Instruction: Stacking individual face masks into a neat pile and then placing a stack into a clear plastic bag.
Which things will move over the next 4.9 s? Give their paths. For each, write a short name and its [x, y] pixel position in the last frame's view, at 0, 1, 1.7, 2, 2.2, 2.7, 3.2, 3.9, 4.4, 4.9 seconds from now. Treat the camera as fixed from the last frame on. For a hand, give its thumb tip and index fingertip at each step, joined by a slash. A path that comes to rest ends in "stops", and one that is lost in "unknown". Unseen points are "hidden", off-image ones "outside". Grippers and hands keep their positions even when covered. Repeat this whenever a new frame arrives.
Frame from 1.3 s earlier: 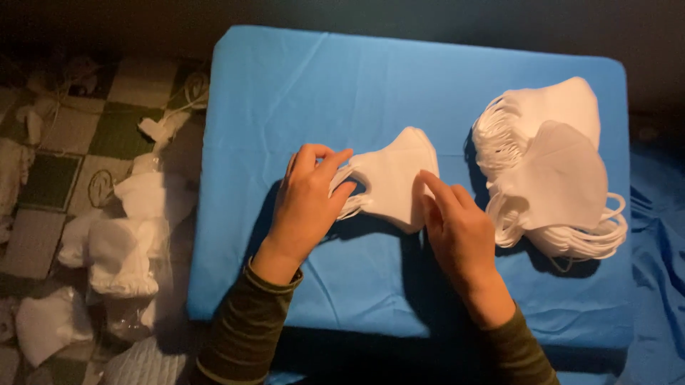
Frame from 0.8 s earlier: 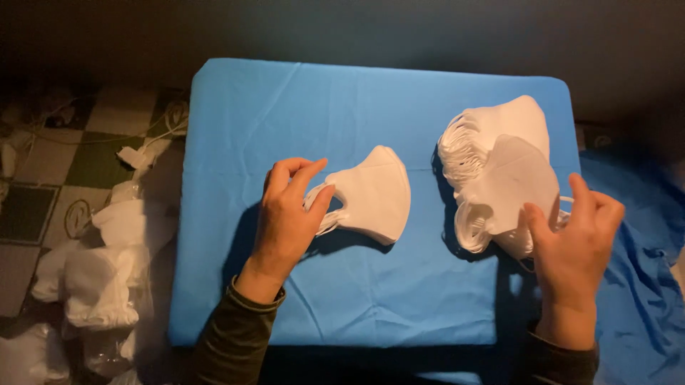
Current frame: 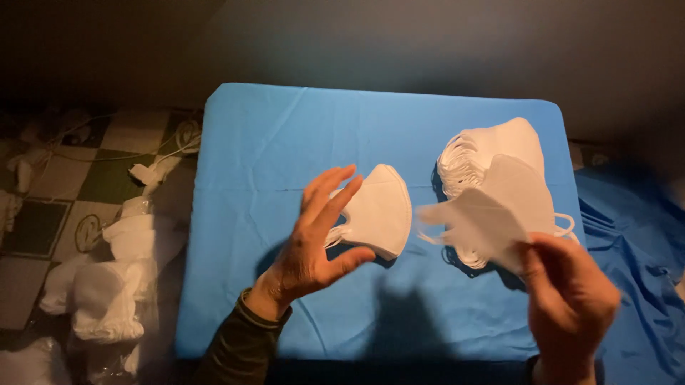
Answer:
white folded face mask: [484, 227] [374, 212] [377, 209] [377, 209] [377, 209] [377, 209] hidden hidden hidden hidden
white folded face mask: [519, 192] [519, 192] [519, 192] [515, 195] [516, 197] [471, 225] [377, 210] stops
white folded face mask: hidden hidden hidden hidden hidden [516, 194] [516, 194] [516, 194] [510, 199] [506, 218]
left hand: [370, 253]/[358, 183] [333, 219]/[326, 191] [332, 205]/[325, 175] [330, 203]/[326, 175] [330, 202]/[326, 175] [369, 242]/[358, 183] [333, 208]/[334, 181] [331, 216]/[327, 189] [335, 211]/[326, 182] [350, 215]/[340, 174]
right hand: [527, 248]/[530, 239] [406, 225]/[401, 205] [518, 223]/[560, 187] [515, 225]/[551, 192] [520, 220]/[553, 198] [518, 248]/[522, 232] [416, 226]/[418, 194] [484, 214]/[491, 195] [515, 224]/[546, 193] [539, 224]/[543, 218]

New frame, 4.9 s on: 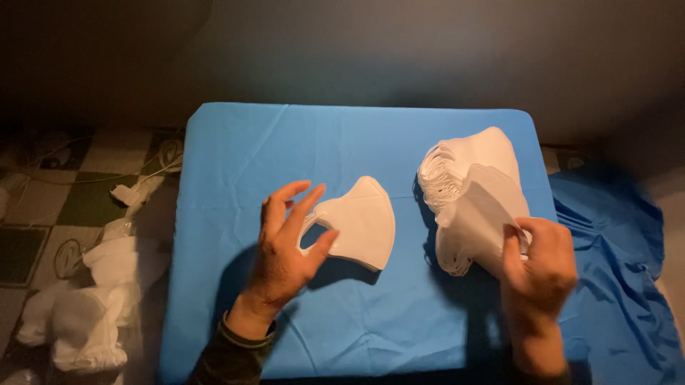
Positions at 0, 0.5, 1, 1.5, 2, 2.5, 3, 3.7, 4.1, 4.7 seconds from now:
white folded face mask: [482, 225] [380, 219] [357, 223] [360, 224] [360, 224] [360, 224] [360, 224] hidden hidden hidden
white folded face mask: [500, 189] [500, 189] [500, 189] [500, 189] [484, 205] [486, 205] [480, 235] [358, 224] stops
left hand: [331, 229]/[320, 189] [328, 229]/[324, 194] [311, 229]/[312, 206] [315, 221]/[307, 193] [315, 221]/[309, 195] [317, 221]/[311, 195] [341, 245]/[332, 201] [312, 221]/[317, 199] [313, 227]/[314, 201] [311, 232]/[310, 202]
right hand: [515, 229]/[518, 223] [419, 235]/[428, 197] [391, 231]/[385, 208] [485, 217]/[506, 190] [489, 222]/[512, 196] [494, 225]/[511, 211] [524, 247]/[521, 234] [402, 235]/[396, 205] [390, 228]/[384, 212] [403, 231]/[401, 209]

